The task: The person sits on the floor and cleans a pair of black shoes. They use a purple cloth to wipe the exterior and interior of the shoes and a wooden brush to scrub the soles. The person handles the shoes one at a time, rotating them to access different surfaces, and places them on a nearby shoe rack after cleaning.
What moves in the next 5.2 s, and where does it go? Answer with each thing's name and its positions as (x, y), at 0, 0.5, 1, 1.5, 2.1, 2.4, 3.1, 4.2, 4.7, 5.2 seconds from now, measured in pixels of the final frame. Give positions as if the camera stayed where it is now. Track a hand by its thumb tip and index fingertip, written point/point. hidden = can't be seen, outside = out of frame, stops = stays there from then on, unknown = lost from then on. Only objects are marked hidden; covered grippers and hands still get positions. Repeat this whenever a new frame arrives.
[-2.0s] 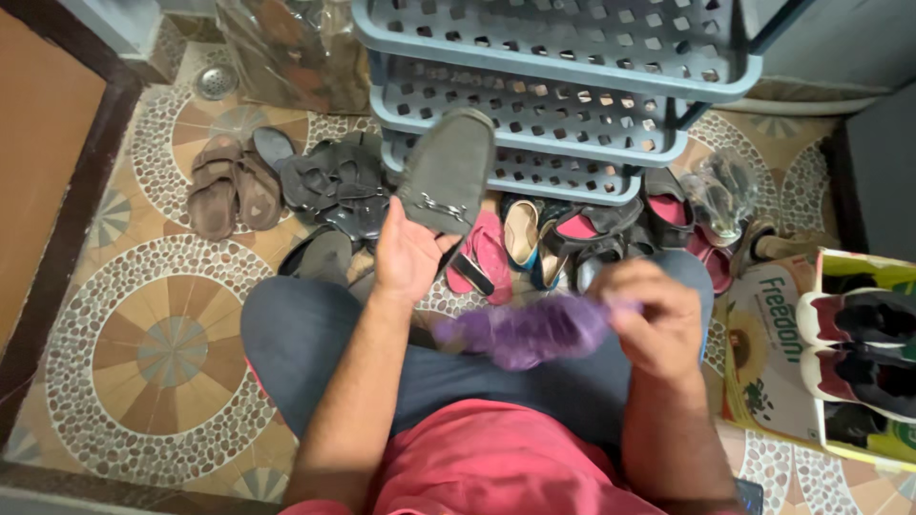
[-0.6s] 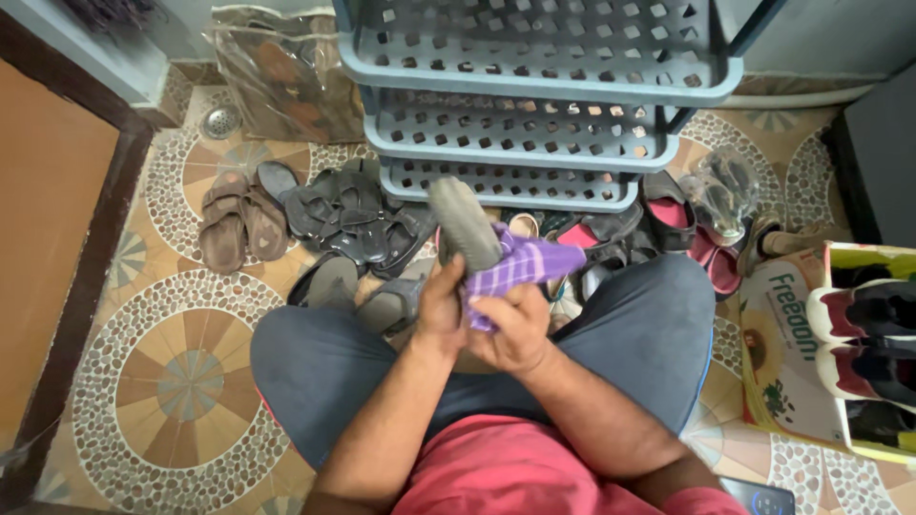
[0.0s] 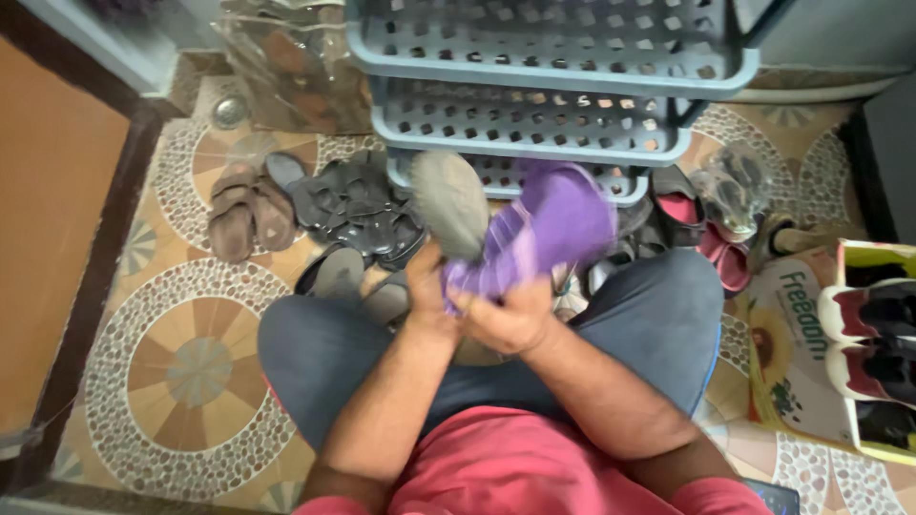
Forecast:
grey loafer with metal buckle: (452, 215) (370, 265) (414, 242) (398, 211) (479, 205) (503, 231) (461, 252) (475, 254) (477, 256) (474, 245)
purple striped cloth: (541, 232) (501, 288) (566, 257) (428, 192) (514, 301) (538, 309) (552, 268) (510, 350) (499, 330) (487, 306)
left hand: (438, 233)/(470, 205) (376, 227)/(407, 213) (485, 300)/(495, 274) (508, 299)/(515, 278) (446, 216)/(475, 203) (444, 244)/(448, 245) (424, 277)/(473, 243) (460, 281)/(480, 251) (454, 273)/(485, 254) (436, 250)/(477, 254)
right hand: (469, 296)/(467, 271) (525, 232)/(514, 225) (541, 298)/(521, 277) (443, 249)/(411, 229) (489, 281)/(522, 242) (526, 256)/(521, 258) (541, 262)/(549, 231) (485, 305)/(470, 274) (475, 280)/(470, 266) (528, 311)/(486, 270)

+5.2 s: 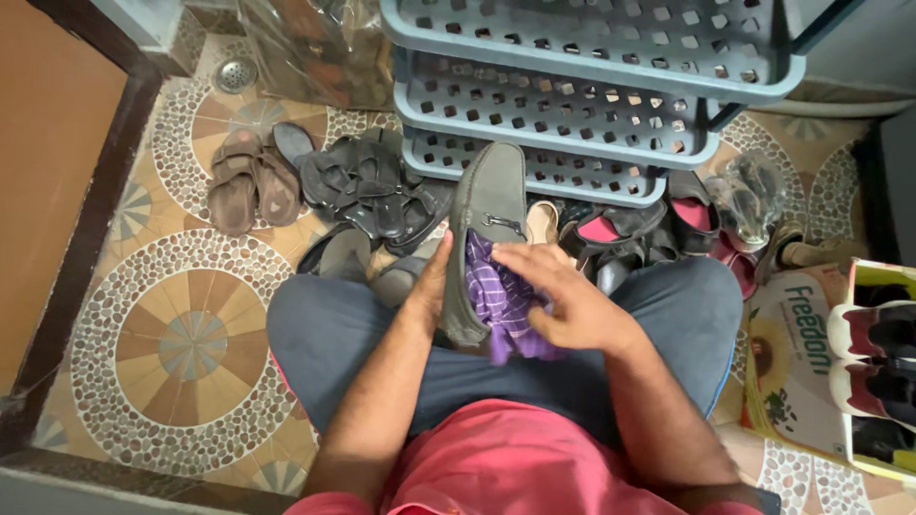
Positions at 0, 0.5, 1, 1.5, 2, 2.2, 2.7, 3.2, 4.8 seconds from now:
grey loafer with metal buckle: (485, 236) (497, 257) (500, 246) (478, 243) (462, 240) (463, 235) (467, 216) (466, 190) outside
purple striped cloth: (504, 300) (515, 311) (533, 331) (507, 323) (550, 269) (639, 291) (516, 326) (525, 347) (600, 59)
left hand: (447, 237)/(487, 245) (479, 263)/(495, 257) (482, 247)/(491, 232) (454, 244)/(457, 213) (429, 238)/(476, 229) (420, 226)/(471, 213) (438, 239)/(456, 216) (422, 222)/(460, 209) (486, 289)/(480, 293)
right hand: (544, 309)/(509, 264) (512, 284)/(504, 264) (519, 309)/(518, 298) (501, 306)/(495, 297) (517, 276)/(502, 267) (579, 292)/(557, 276) (498, 304)/(483, 290) (488, 312)/(494, 287) outside

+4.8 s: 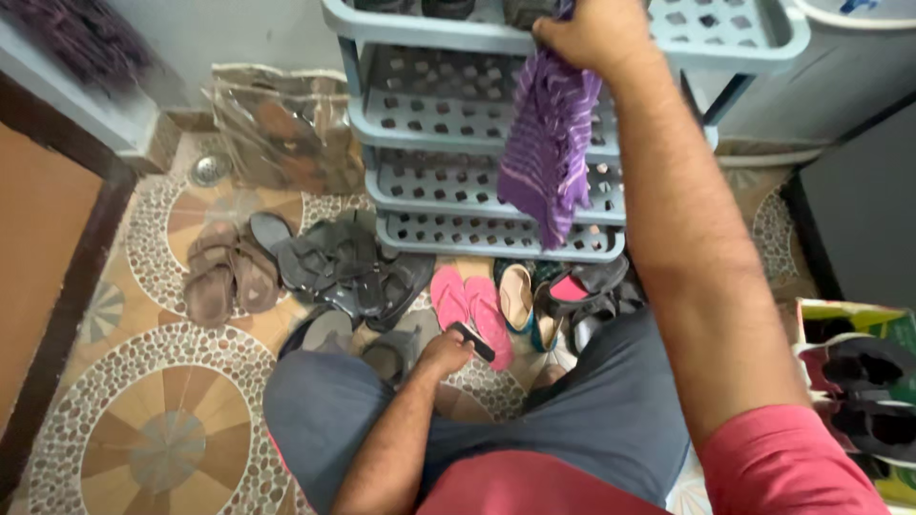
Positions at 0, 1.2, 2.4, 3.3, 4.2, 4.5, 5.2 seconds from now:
grey loafer with metal buckle: (532, 11) outside hidden hidden hidden hidden (602, 74)
purple striped cloth: (551, 136) (615, 120) (496, 351) (515, 328) (545, 240) (554, 245) (538, 235)
black loafer: (401, 290) (401, 290) (401, 290) (401, 290) (377, 254) (389, 258) (394, 261)
blue plastic shoe rack: (522, 129) (522, 129) (522, 129) (522, 129) (503, 145) (512, 141) (509, 140)
left hand: (472, 345)/(466, 350) (470, 327)/(463, 325) (429, 289)/(414, 272) (421, 265)/(412, 256) (404, 255)/(406, 245) (393, 264)/(383, 248) (416, 274)/(386, 259)
right hand: (537, 27)/outside outside (491, 344)/(487, 330) (515, 275)/(526, 307) (564, 203)/(559, 206) (570, 211)/(561, 211) (549, 206)/(535, 205)

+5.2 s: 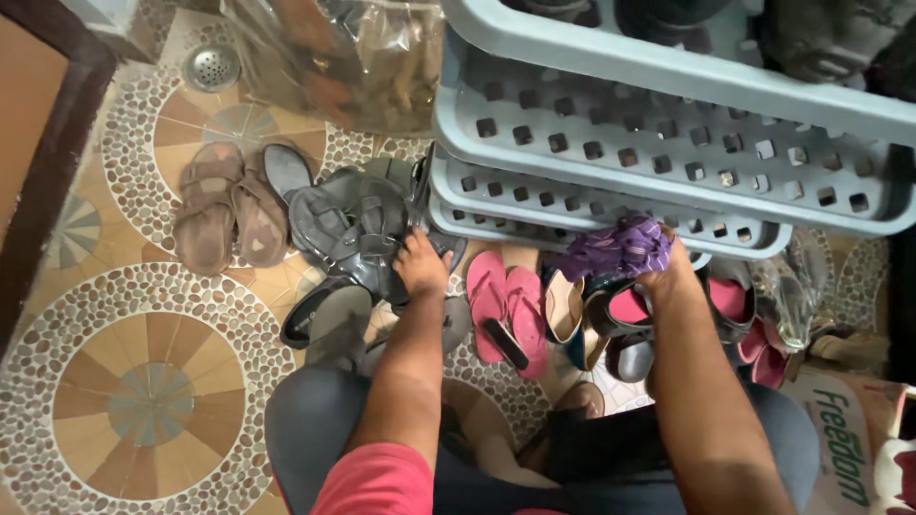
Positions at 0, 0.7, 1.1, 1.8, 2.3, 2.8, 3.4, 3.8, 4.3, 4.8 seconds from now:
purple striped cloth: (618, 250) (609, 271) (569, 331) (541, 387) (536, 393) (532, 378) (544, 383) (513, 374) (531, 360) (509, 392)
black loafer: (434, 257) (427, 294) (427, 317) (427, 317) (427, 317) (427, 317) (427, 317) (427, 317) (427, 317) (435, 300)
blue plastic shoe rack: (651, 143) (658, 178) (646, 219) stops
left hand: (449, 254)/(414, 229) (411, 326)/(400, 313) (543, 319)/(543, 315) (532, 356)/(531, 354) (531, 363)/(527, 352) (521, 351)/(524, 343) (542, 383)/(526, 378) (526, 402)/(520, 389) (512, 378)/(513, 358) (437, 299)/(421, 290)
right hand: (643, 216)/(627, 211) (637, 229)/(638, 237) (600, 291)/(576, 296) (861, 85)/outside unknown

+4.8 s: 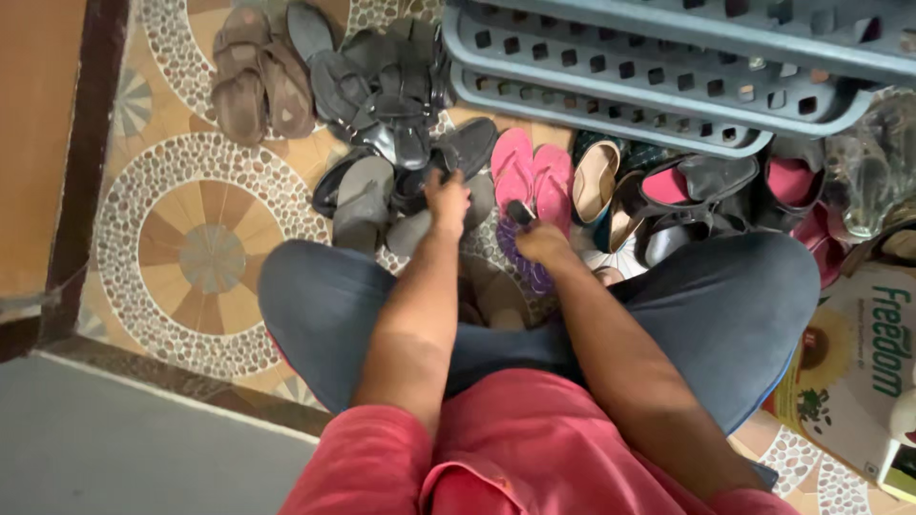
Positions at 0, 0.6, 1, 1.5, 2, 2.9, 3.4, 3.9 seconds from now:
purple striped cloth: (524, 257) (544, 268) (529, 259) (562, 274) stops
black loafer: (449, 160) (469, 165) (509, 154) (523, 189) (492, 184) (499, 126) (503, 117) (470, 155)
wooden shoe brush: (521, 216) (530, 226) (523, 222) (525, 223) (529, 227) (538, 200) (543, 183) (656, 144)
left hand: (459, 167)/(446, 161) (474, 155)/(467, 164) (484, 153)/(496, 163) (516, 178)/(518, 168) (496, 179)/(485, 167) (514, 162)/(509, 148) (443, 132)/(488, 110) (380, 139)/(456, 96)
right hand: (516, 228)/(525, 234) (524, 254)/(559, 237) (517, 256)/(559, 226) (549, 268)/(552, 252) (550, 267)/(556, 248) (520, 244)/(536, 220) (539, 203)/(556, 184) (659, 166)/(638, 152)

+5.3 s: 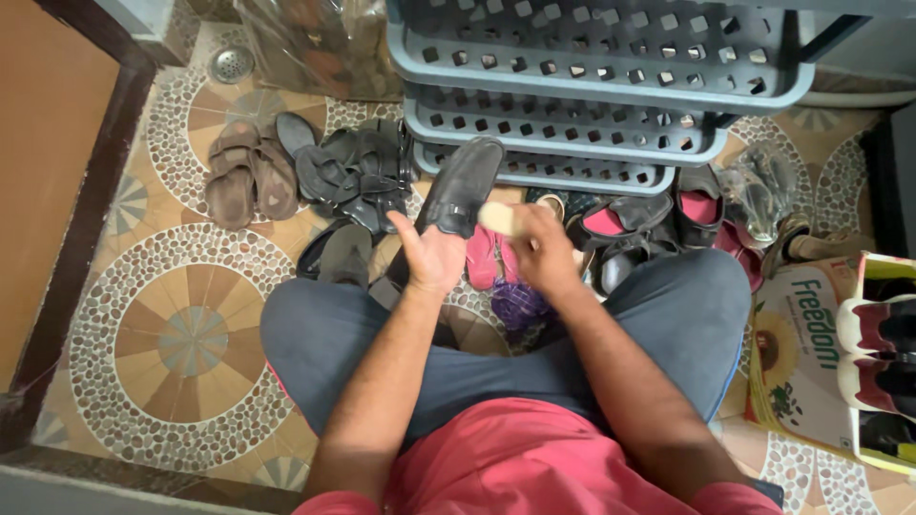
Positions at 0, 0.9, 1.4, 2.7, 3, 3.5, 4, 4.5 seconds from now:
black loafer: (458, 197) (476, 191) (478, 194) (459, 243) (449, 237) (474, 242) (468, 246) (466, 249)
wooden shoe brush: (512, 222) (456, 217) (476, 215) (589, 176) (472, 244) (547, 182) (540, 232) (494, 253)
left hand: (391, 211)/(455, 180) (401, 216)/(470, 194) (415, 213)/(474, 192) (515, 268)/(501, 214) (510, 268)/(507, 236) (527, 274)/(530, 233) (519, 256)/(528, 220) (521, 255)/(530, 219)
right hand: (505, 241)/(506, 212) (478, 235)/(468, 196) (483, 239)/(483, 201) (574, 189)/(596, 160) (495, 270)/(482, 230) (540, 217)/(542, 199) (520, 251)/(554, 216) (478, 279)/(508, 238)

